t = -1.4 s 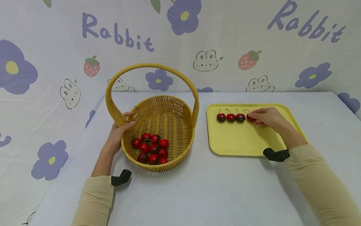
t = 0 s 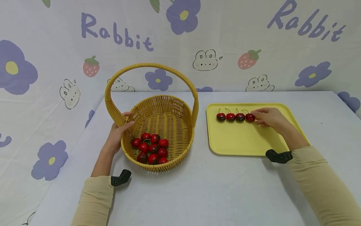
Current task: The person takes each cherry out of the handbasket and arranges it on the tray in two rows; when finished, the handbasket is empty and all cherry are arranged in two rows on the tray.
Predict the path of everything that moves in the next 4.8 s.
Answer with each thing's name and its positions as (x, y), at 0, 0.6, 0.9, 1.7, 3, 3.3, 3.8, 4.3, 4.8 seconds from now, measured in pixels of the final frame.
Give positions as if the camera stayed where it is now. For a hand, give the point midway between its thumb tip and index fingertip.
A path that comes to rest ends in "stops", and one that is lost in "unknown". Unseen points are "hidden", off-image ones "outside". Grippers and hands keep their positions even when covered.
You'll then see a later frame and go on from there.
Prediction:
dark red cherry: (162, 161) (162, 161) (162, 161) (162, 161) (163, 160) (160, 155) (155, 146) (169, 132) (192, 123)
right hand: (249, 112) (248, 107) (238, 113) (197, 131) (166, 154) (166, 157) (159, 143) (170, 131) (191, 125)

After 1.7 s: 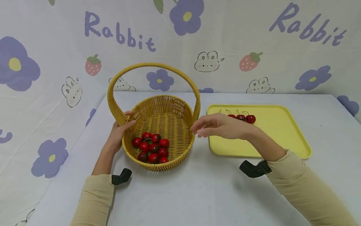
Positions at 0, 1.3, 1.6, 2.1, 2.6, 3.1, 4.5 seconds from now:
dark red cherry: (164, 160) (163, 160) (161, 155) (156, 146) (170, 132) (193, 124) (248, 105)
right hand: (198, 131) (167, 154) (166, 157) (160, 143) (171, 131) (192, 126) (246, 104)

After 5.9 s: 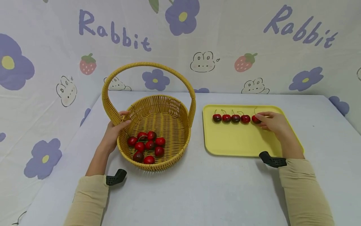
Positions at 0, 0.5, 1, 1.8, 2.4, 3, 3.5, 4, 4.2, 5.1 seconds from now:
right hand: (252, 114) (251, 115) (250, 115) (258, 107) (252, 95) (223, 108) (187, 128) (166, 135) (164, 137) (161, 149)

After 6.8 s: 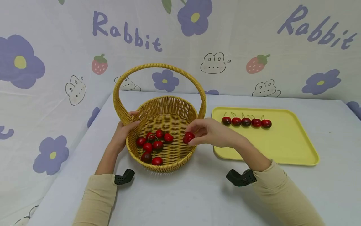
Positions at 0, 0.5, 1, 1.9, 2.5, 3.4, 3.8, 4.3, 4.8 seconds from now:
dark red cherry: (189, 137) (213, 134) (240, 119) (266, 109) (277, 117) (277, 125) stops
right hand: (190, 137) (213, 134) (236, 119) (261, 108) (269, 114) (270, 121) (270, 121) (272, 120) (273, 119)

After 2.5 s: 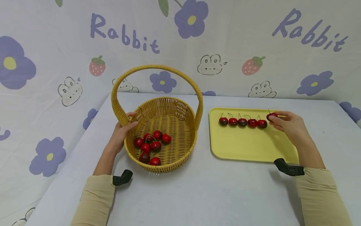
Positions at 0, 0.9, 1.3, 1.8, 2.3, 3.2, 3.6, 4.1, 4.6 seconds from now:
dark red cherry: (272, 117) (272, 125) (271, 126) (272, 125) (272, 125) (271, 127) stops
right hand: (264, 115) (266, 121) (265, 121) (268, 120) (268, 119) (267, 121) (267, 121) (275, 119) (276, 111)

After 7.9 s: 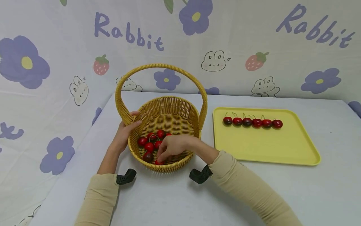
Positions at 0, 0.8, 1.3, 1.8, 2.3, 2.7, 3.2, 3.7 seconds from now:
bright red cherry: (159, 161) (162, 159) (172, 146) (200, 137) (240, 116) (256, 111) (271, 110) (279, 112)
right hand: (164, 156) (165, 155) (174, 142) (201, 134) (238, 115) (254, 109) (268, 107) (275, 110)

